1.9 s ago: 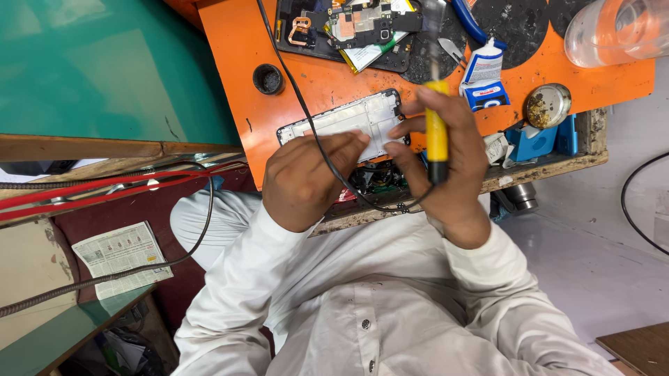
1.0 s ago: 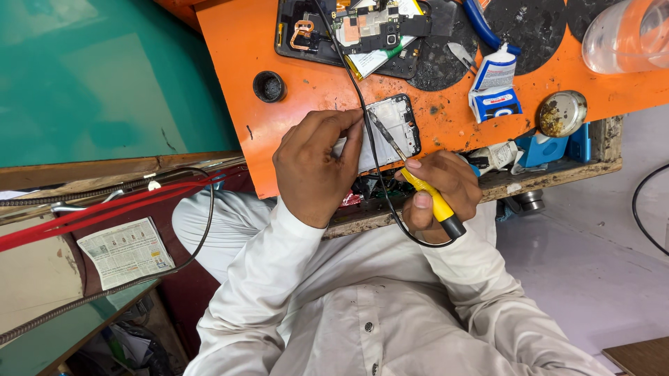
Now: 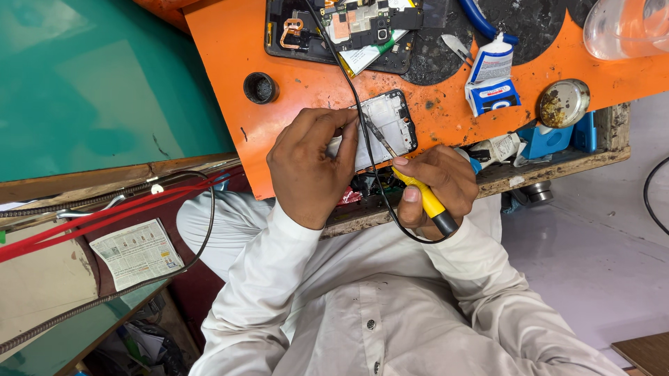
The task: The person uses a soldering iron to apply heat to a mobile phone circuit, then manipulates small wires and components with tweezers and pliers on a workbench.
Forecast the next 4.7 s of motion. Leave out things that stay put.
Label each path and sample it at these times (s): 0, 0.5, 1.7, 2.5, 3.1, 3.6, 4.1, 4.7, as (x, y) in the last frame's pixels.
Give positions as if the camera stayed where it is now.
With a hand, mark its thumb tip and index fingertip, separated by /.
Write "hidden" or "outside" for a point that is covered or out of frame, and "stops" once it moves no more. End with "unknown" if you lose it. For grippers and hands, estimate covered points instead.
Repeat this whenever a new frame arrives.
yellow-handled soldering iron: (409, 175) (413, 175) (424, 179) (418, 176) (417, 174) (417, 174) (424, 174) (429, 179)
silver phone frame with black rim: (359, 134) (359, 133) (344, 134) stops
tiny copper flex strip: (356, 112) (358, 112) (365, 125) (364, 120) stops
left hand: (355, 122)/(350, 115) (353, 122)/(350, 116) (358, 134)/(358, 128) (358, 127)/(354, 123) (360, 127)/(356, 121) (359, 127)/(355, 121) (358, 129)/(354, 123) (355, 123)/(350, 117)
right hand: (406, 182)/(400, 156) (412, 186)/(407, 163) (420, 197)/(438, 172) (422, 192)/(431, 168) (420, 183)/(427, 169) (418, 185)/(425, 172) (426, 187)/(435, 171) (415, 183)/(422, 181)

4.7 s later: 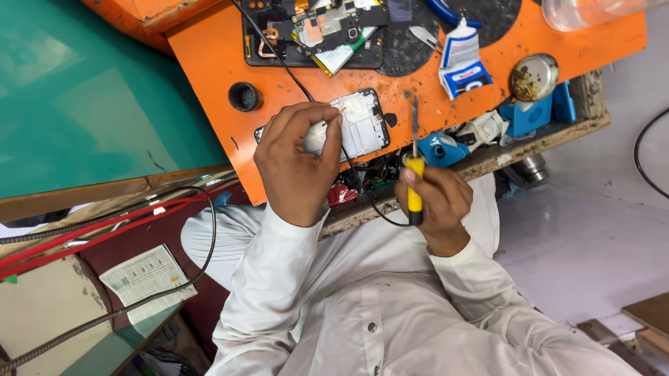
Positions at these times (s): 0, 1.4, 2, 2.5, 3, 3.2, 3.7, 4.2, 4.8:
yellow-handled soldering iron: (415, 167) (435, 218) (551, 151) (553, 147) (531, 190) (504, 181) (404, 166) (392, 153) (379, 148)
silver phone frame with black rim: (326, 131) (320, 141) (315, 134) (317, 131) (317, 134) (317, 135) (313, 132) stops
tiny copper flex strip: (341, 113) (300, 156) (300, 156) hidden hidden hidden hidden (292, 150) (293, 147)
left hand: (335, 120)/(329, 115) (320, 166)/(295, 145) (330, 167)/(302, 141) (330, 164)/(298, 139) (318, 144)/(312, 138) (320, 146)/(312, 142) (307, 152)/(301, 138) (331, 161)/(312, 142) (337, 163)/(313, 142)
right hand: (403, 173)/(408, 169) (427, 231)/(456, 217) (572, 156)/(567, 155) (564, 153)/(567, 152) (533, 215)/(560, 193) (506, 187)/(539, 177) (396, 176)/(404, 161) (391, 169)/(391, 149) (377, 162)/(377, 143)

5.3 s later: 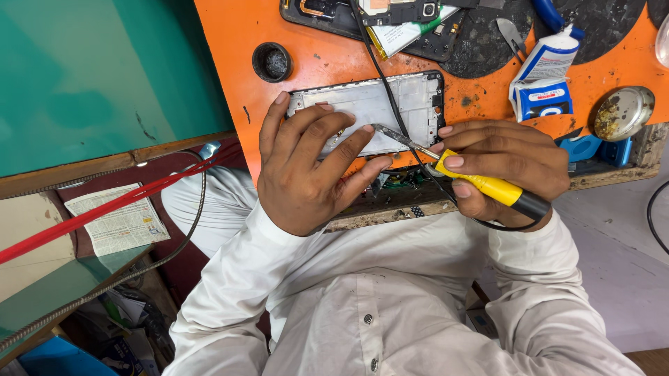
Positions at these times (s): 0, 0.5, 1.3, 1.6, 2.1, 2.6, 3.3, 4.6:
yellow-handled soldering iron: (453, 164) (452, 164) (457, 162) (458, 163) (453, 164) (459, 165) (484, 167) (489, 165)
left hand: (387, 159)/(367, 130) (387, 158)/(366, 131) (386, 157)/(364, 131) (375, 150)/(360, 132) (378, 153)/(364, 132) (368, 140)/(362, 119) (351, 132)/(353, 119) (360, 129)/(356, 117)
right hand: (450, 183)/(451, 156) (450, 184)/(451, 157) (453, 179)/(455, 153) (455, 181)/(458, 154) (451, 181)/(454, 156) (457, 184)/(461, 157) (484, 185)/(493, 155) (487, 189)/(500, 158)

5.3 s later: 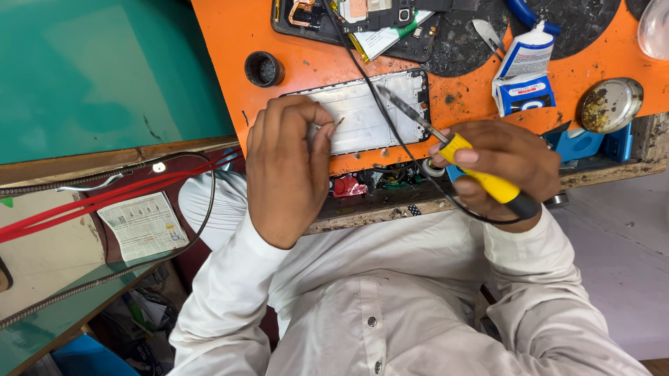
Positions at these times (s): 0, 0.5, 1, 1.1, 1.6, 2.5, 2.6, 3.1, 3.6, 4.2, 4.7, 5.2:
yellow-handled soldering iron: (460, 153) (412, 182) (430, 198) (440, 188) (452, 160) (407, 184) (408, 181) (411, 177) (408, 189) (436, 187) (588, 240) (419, 210)
silver phone frame with black rim: (353, 115) (353, 115) (338, 113) (334, 111) (331, 92) (336, 93) (336, 93) (339, 95) (338, 94) (329, 96) (360, 106) (362, 106)
tiny copper flex strip: (339, 122) (338, 125) (318, 125) (312, 120) (299, 92) (303, 92) (302, 90) (305, 93) (302, 95) (288, 102) (315, 101) (318, 104)
left hand: (330, 129)/(320, 120) (336, 145)/(329, 138) (320, 161)/(314, 154) (317, 159)/(309, 152) (311, 134)/(301, 131) (314, 119)/(303, 113) (320, 116)/(308, 109) (306, 109)/(297, 90) (298, 108)/(288, 101) (291, 112)/(270, 88) (321, 110)/(306, 95) (305, 109)/(294, 89)
right hand: (455, 187)/(461, 156) (403, 206)/(412, 181) (421, 216)/(412, 211) (432, 201)/(415, 198) (459, 172)/(426, 163) (413, 187)/(388, 193) (418, 188)/(391, 193) (419, 188)/(396, 193) (427, 206)/(393, 202) (440, 220)/(426, 208) (521, 273)/(534, 262) (436, 248)/(411, 230)

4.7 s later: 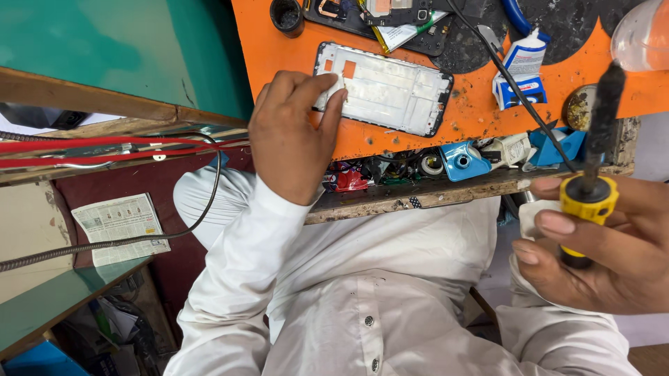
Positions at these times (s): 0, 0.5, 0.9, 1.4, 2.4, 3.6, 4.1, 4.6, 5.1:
yellow-handled soldering iron: (589, 195) (436, 179) (324, 193) (218, 206) (284, 171) (279, 184) (272, 188) (286, 219) (302, 198)
blue-handled pliers: (514, 13) (514, 13) (514, 13) (497, 54) (448, 170) (327, 194) (456, 218) (383, 233) (335, 217)
left hand: (342, 94)/(330, 79) (331, 89)/(323, 68) (329, 224)/(356, 204) (232, 250)/(265, 220) (274, 199)/(279, 181) (331, 220)/(308, 208) (249, 195)/(234, 192) (255, 223)/(260, 213) (267, 213)/(265, 201)
right hand: (528, 235)/(544, 217) (451, 217)/(431, 196) (345, 255)/(350, 210) (502, 9)/(511, 1) (494, 186)/(443, 198) (344, 205)/(338, 210) (470, 242)/(447, 226) (410, 254)/(376, 241) (350, 231)/(342, 242)

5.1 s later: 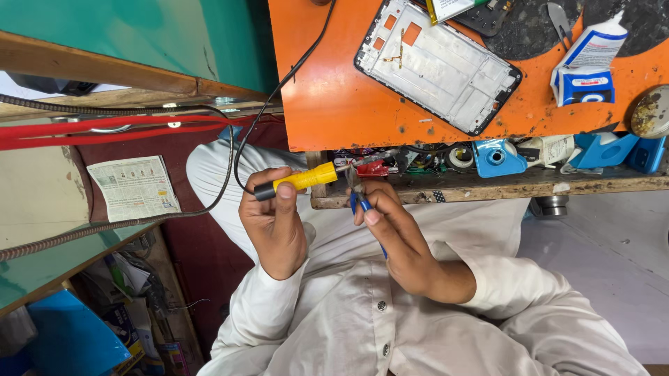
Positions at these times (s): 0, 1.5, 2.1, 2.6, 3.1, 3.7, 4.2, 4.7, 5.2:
yellow-handled soldering iron: (322, 174) (315, 142) (305, 139) (310, 169) (308, 156) (355, 217) (297, 128) (308, 134) (310, 131)
tiny copper flex strip: (397, 56) (397, 56) (386, 51) (387, 89) (387, 123) hidden hidden (372, 154) (372, 120)
blue-handled pliers: (358, 198) (331, 180) (320, 177) (325, 203) (322, 191) (364, 250) (316, 169) (323, 174) (327, 171)
left hand: (284, 187)/(282, 175) (346, 218)/(344, 171) (331, 218)/(333, 173) (336, 242)/(337, 198) (331, 225)/(331, 186) (372, 283)/(375, 244) (329, 207)/(326, 161) (338, 212)/(335, 167) (344, 209)/(338, 164)
right hand: (370, 214)/(360, 225) (368, 228)/(362, 207) (394, 46)/(402, 24) (387, 89)/(392, 74) (403, 141)/(402, 128) (424, 229)/(422, 219) (449, 108)/(454, 105) (386, 156)/(379, 151) (383, 131)/(390, 121)

